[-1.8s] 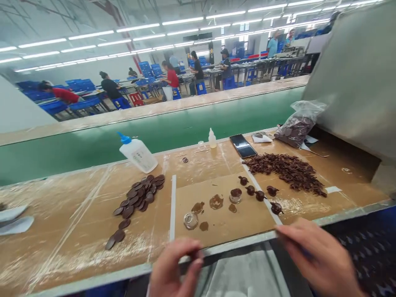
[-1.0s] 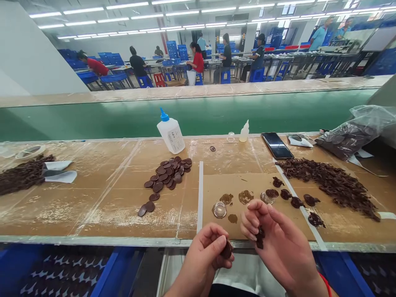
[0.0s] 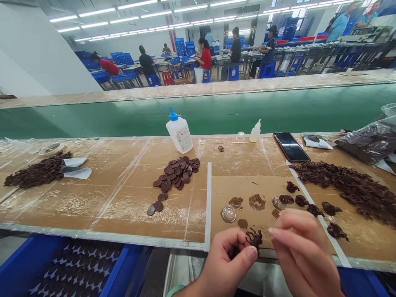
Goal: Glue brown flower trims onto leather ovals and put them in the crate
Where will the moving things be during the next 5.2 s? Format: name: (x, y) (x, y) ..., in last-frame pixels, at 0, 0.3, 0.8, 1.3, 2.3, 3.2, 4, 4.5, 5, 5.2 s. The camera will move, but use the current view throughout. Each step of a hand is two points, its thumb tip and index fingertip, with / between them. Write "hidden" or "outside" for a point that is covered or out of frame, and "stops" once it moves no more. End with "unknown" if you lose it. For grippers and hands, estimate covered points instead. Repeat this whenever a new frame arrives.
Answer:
brown leather oval: (234, 252) (219, 239) (198, 221) (196, 217) (191, 209) stops
brown flower trim: (254, 239) (252, 243) (293, 221) (315, 213) (300, 194) (297, 194) stops
left hand: (261, 248)/(245, 261) (268, 255)/(246, 268) (199, 216)/(198, 209) (199, 215)/(192, 204) (196, 201)/(190, 202) (194, 213)/(185, 225) (192, 212)/(185, 223) (191, 211)/(190, 201) (197, 216)/(192, 201) (196, 215)/(191, 201)
right hand: (275, 242)/(270, 231) (273, 253)/(257, 246) (294, 228)/(288, 220) (312, 218)/(309, 219) (304, 192)/(302, 195) (299, 197)/(300, 198) (299, 199)/(300, 202) (299, 196)/(300, 198) stops

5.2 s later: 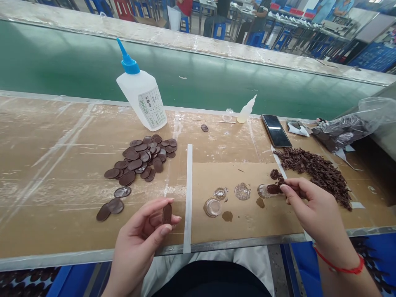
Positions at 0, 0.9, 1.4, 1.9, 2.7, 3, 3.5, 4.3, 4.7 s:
brown leather oval: (166, 214) (167, 216) (168, 214) (190, 256) (210, 293) (212, 291) (214, 291) (214, 292) (216, 294)
brown flower trim: (280, 183) (279, 183) (284, 185) (261, 227) (227, 274) (227, 276) (228, 280) (226, 285) (229, 289)
left hand: (171, 222)/(164, 203) (170, 223)/(165, 208) (168, 222)/(163, 207) (200, 284)/(185, 243) outside/(207, 289) outside/(208, 286) outside/(211, 285) outside/(212, 290) outside/(214, 293)
right hand: (283, 187)/(282, 187) (280, 185)/(280, 186) (284, 185)/(284, 185) (256, 235)/(246, 235) (229, 285)/(227, 294) (228, 287)/outside (227, 291)/outside (227, 294)/outside (228, 295)/outside

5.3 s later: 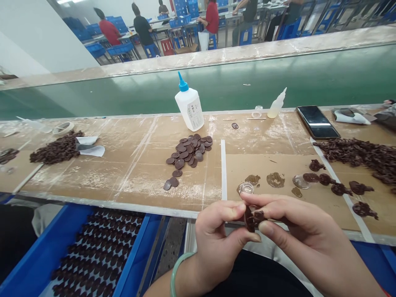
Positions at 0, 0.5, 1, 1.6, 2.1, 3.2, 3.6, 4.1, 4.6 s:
brown leather oval: (249, 219) (250, 219) (252, 218) (253, 217) (253, 217) (253, 219) (254, 220) (254, 211) (260, 214)
brown flower trim: (257, 217) (259, 217) (259, 216) (261, 215) (261, 214) (261, 216) (261, 216) (251, 204) (255, 206)
left hand: (269, 246)/(248, 216) (267, 242)/(248, 217) (267, 240)/(248, 217) (268, 238)/(249, 215) (270, 237)/(250, 216) (269, 240)/(250, 220) (272, 242)/(252, 218) (261, 223)/(247, 200) (266, 227)/(250, 199)
right hand: (258, 223)/(258, 227) (259, 221)/(261, 227) (260, 220)/(262, 224) (262, 218)/(264, 225) (263, 217)/(265, 223) (262, 220)/(262, 226) (265, 224)/(264, 225) (271, 221)/(258, 190) (268, 214)/(256, 196)

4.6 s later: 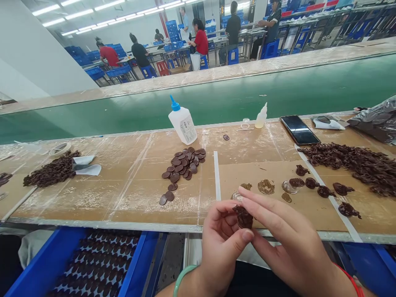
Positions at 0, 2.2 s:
right hand: (255, 222)/(241, 205) (261, 210)/(249, 198)

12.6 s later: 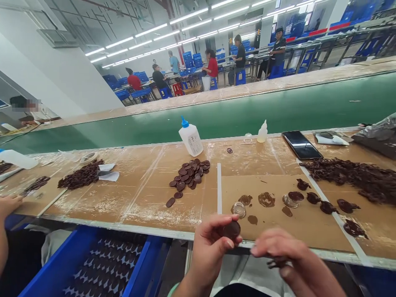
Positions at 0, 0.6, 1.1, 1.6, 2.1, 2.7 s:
brown leather oval: (231, 231) (246, 248) (249, 252) (244, 250) (244, 243) (226, 228)
brown flower trim: hidden (268, 245) (264, 243) (264, 241) (264, 238) (315, 191)
left hand: (231, 243)/(227, 223) (242, 267)/(251, 237) (265, 292)/(255, 242) (258, 283)/(251, 237) (253, 268)/(246, 230) (230, 238)/(226, 220)

